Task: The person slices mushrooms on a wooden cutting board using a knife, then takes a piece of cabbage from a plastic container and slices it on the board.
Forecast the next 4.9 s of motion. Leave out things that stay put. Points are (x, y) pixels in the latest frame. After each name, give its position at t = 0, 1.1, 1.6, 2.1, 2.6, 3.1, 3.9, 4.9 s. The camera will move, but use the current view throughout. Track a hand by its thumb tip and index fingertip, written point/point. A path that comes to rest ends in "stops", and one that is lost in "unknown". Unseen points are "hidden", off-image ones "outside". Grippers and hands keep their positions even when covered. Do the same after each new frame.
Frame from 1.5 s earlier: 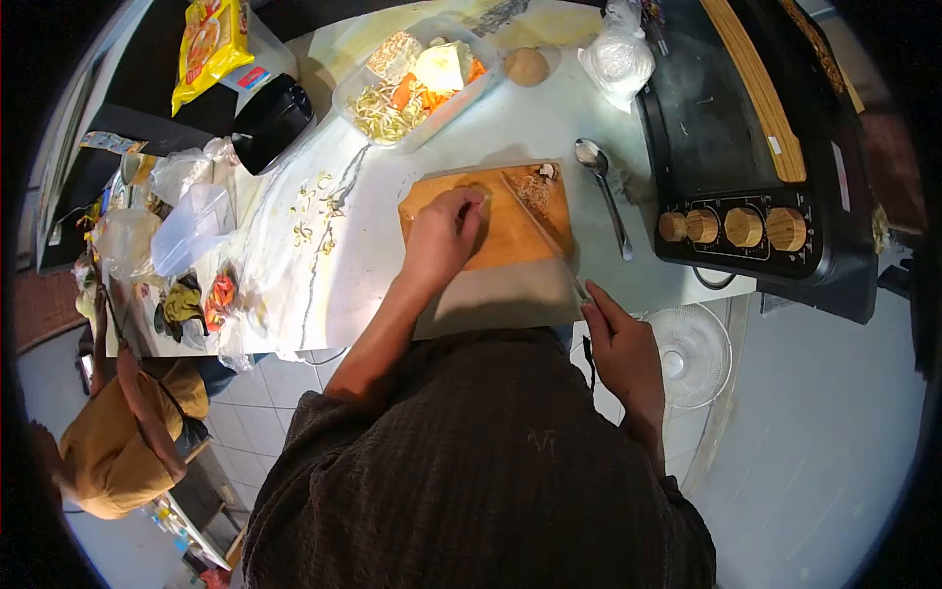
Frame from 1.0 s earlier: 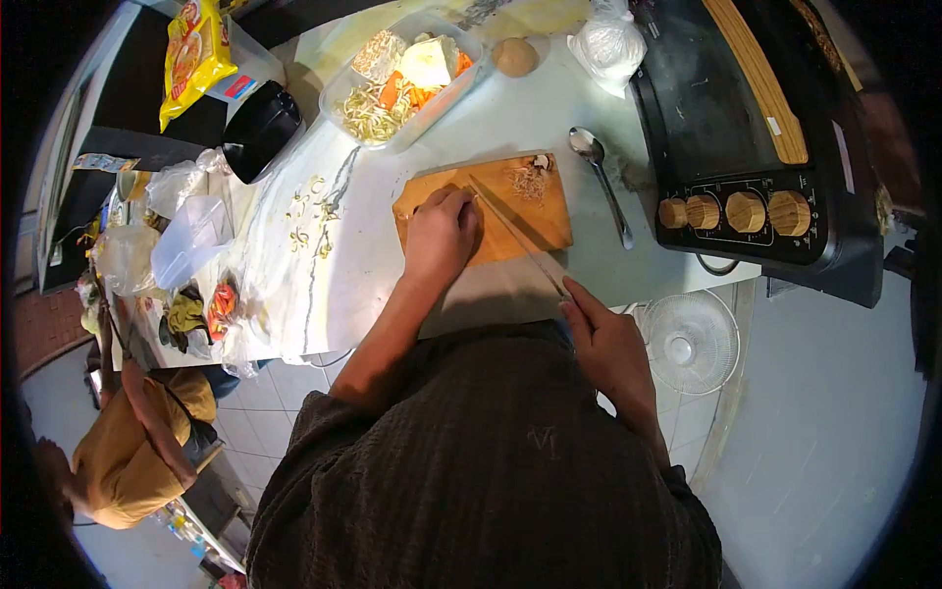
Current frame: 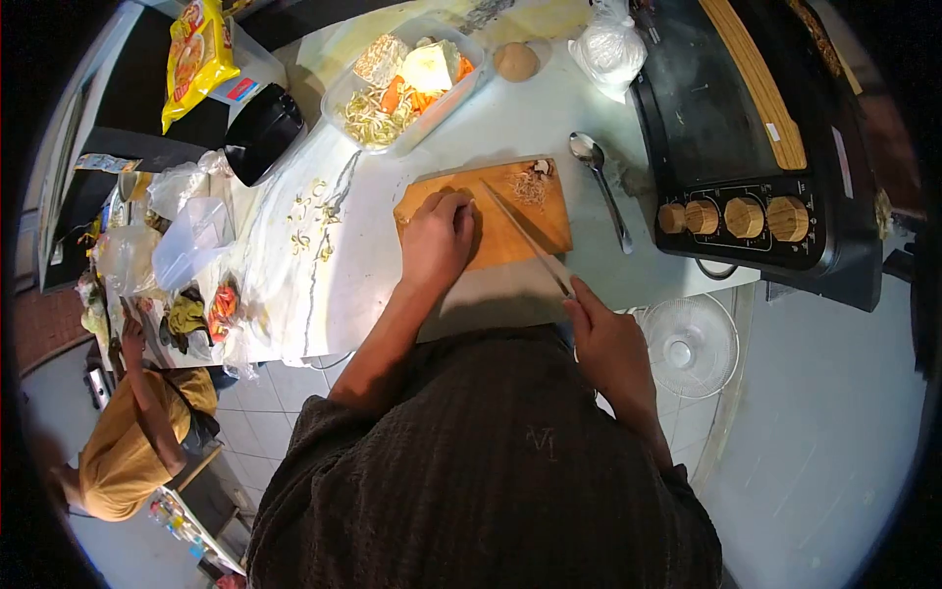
long kitchen knife: (533, 244) (554, 236) (554, 232) (553, 231) (561, 229) (577, 230) (559, 229) (554, 230)
left hand: (467, 213)/(466, 203) (298, 218)/(294, 208) (295, 197)/(292, 195) (291, 215)/(286, 206) (279, 211)/(276, 212) (294, 210)/(284, 206) (309, 208)/(307, 203) (300, 212)/(299, 210)
right hand: (571, 302)/(575, 281) (597, 295)/(598, 276) (597, 296)/(600, 277) (600, 290)/(600, 279) (610, 285)/(608, 272) (623, 276)/(616, 257) (606, 282)/(603, 262) (601, 288)/(598, 272)

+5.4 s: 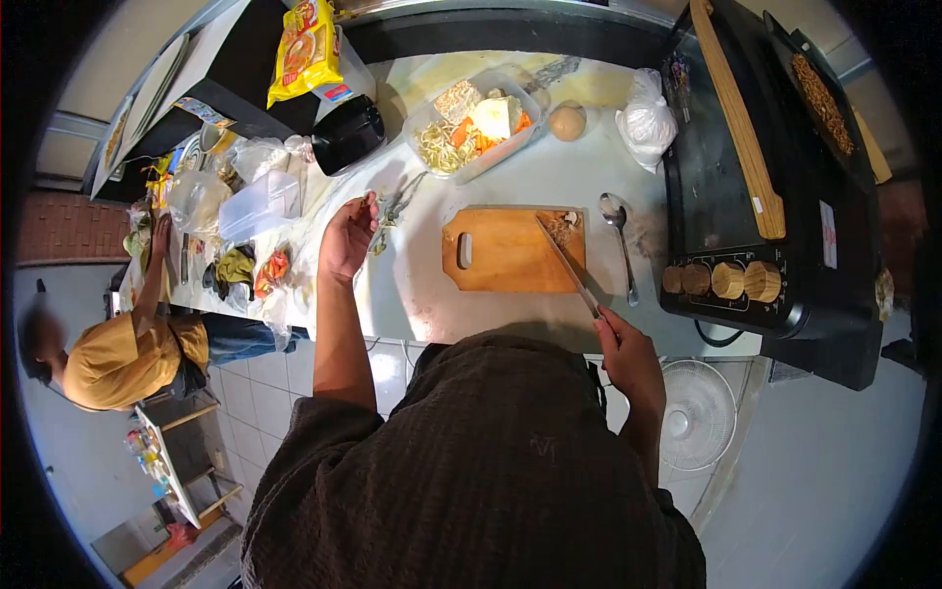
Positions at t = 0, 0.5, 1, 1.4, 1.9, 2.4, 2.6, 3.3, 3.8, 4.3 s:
bean sprout: hidden hidden hidden hidden hidden hidden hidden (444, 210) (416, 199) (473, 223)
left hand: (354, 202)/(363, 198) (356, 194)/(360, 200) (382, 170)/(386, 171) (385, 133)/(391, 141) (371, 226)/(370, 216) (370, 221)/(368, 221) (425, 222)/(423, 222) (443, 217)/(437, 208) (421, 200)/(421, 202) (463, 218)/(468, 211)

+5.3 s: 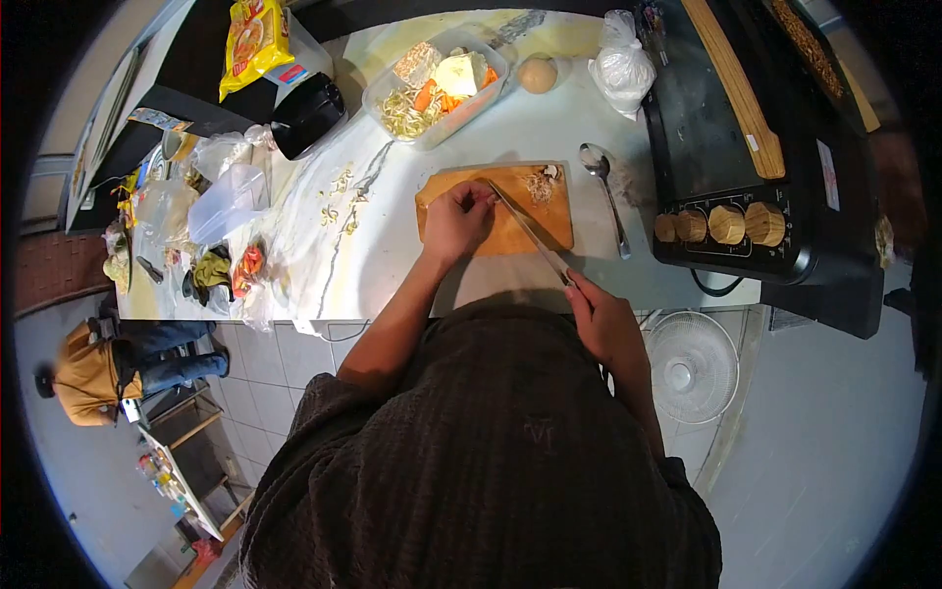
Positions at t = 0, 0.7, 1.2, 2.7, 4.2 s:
long kitchen knife: (534, 236) (557, 233) (553, 227) stops
left hand: (490, 199)/(487, 197) (387, 101)/(388, 99) (326, 203)/(324, 196) (319, 215)/(314, 212) (319, 210)/(316, 207)
right hand: (571, 289)/(574, 273) (587, 290)/(590, 276) (588, 283)/(592, 269) stops

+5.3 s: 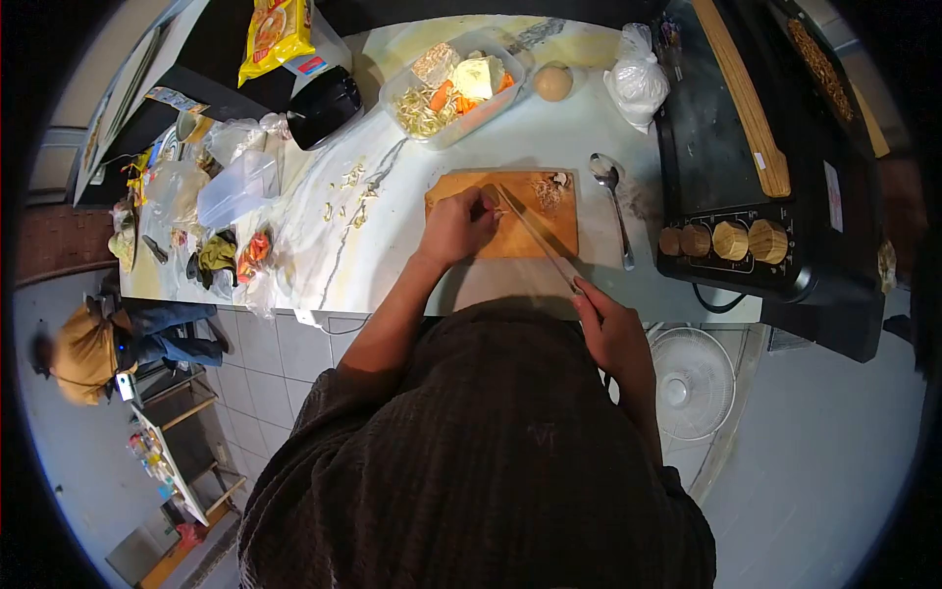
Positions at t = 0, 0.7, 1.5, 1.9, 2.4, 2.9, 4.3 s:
long kitchen knife: (543, 243) (544, 246) (548, 247) (564, 250) (569, 249) (557, 230) (537, 236)
bean sprout: (497, 211) (502, 209) (501, 209) (483, 172) hidden hidden hidden
left hand: (495, 217)/(485, 211) (499, 215)/(486, 210) (495, 214)/(483, 209) (476, 181)/(472, 174) (390, 106)/(382, 96) (359, 197)/(356, 192) (489, 205)/(480, 203)

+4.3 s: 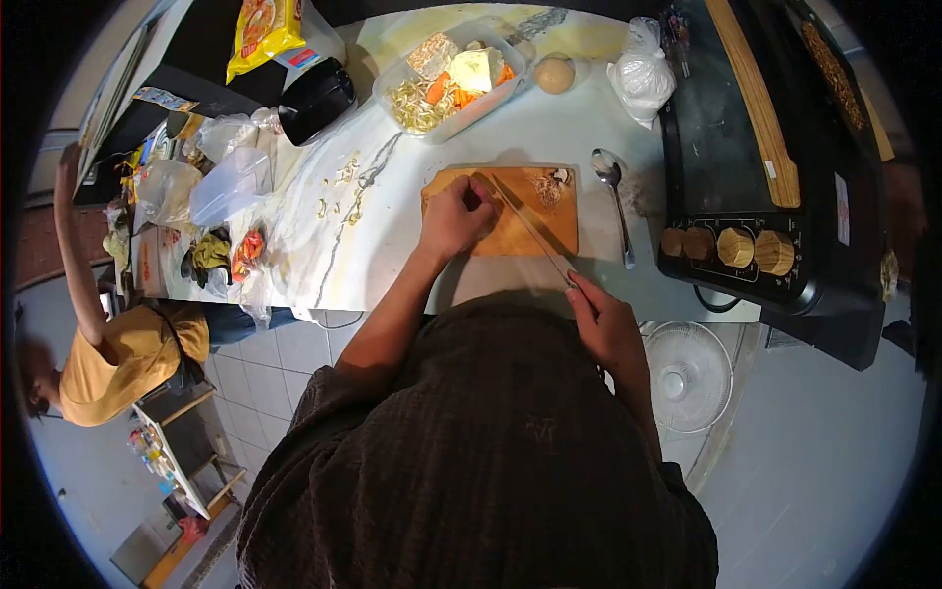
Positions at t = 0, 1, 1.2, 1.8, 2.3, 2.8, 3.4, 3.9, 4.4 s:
long kitchen knife: (537, 236) (546, 240) (561, 244) (564, 236) stops
left hand: (488, 202)/(478, 200) (479, 194)/(469, 190) (431, 125)/(425, 122) (338, 195)/(332, 192) (351, 222)/(346, 220) (334, 207)/(331, 204) (351, 189)/(347, 188) (368, 183)/(360, 174) (370, 208)/(360, 214)
right hand: (573, 292)/(575, 276) (575, 298)/(580, 280) (590, 301)/(592, 287) (598, 294)/(600, 280) stops

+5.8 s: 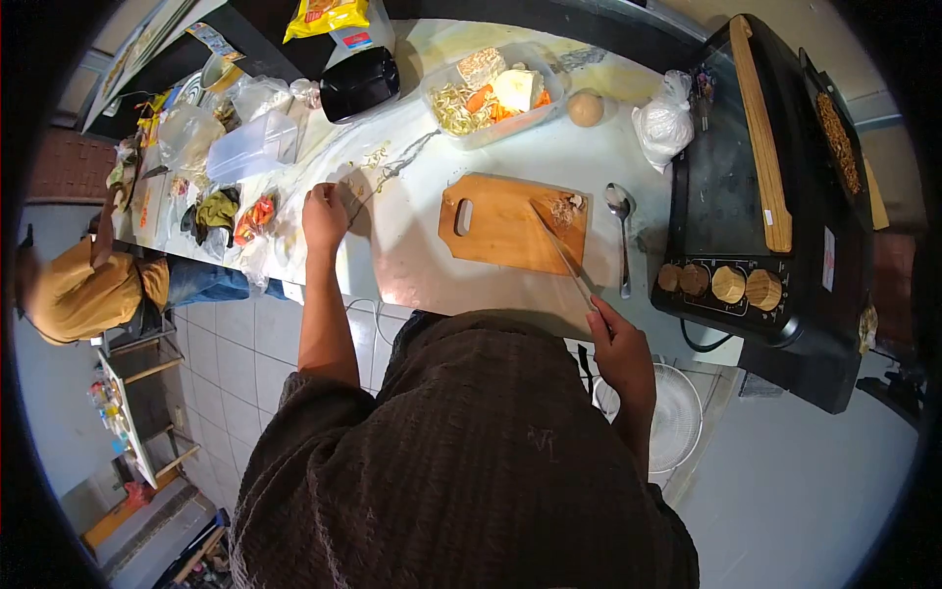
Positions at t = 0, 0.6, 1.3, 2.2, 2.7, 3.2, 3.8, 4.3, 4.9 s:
long kitchen knife: (565, 258) (564, 259) (566, 259) (564, 254) (567, 246) (545, 249) (547, 250) (568, 263) (566, 257)
left hand: (334, 187)/(332, 187) (371, 170)/(374, 171) (370, 140)/(365, 135) (367, 159)/(363, 158) (486, 204)/(482, 198) (506, 217)/(496, 205) (508, 216)/(497, 206) (470, 120)/(464, 116) (365, 164)/(353, 170)

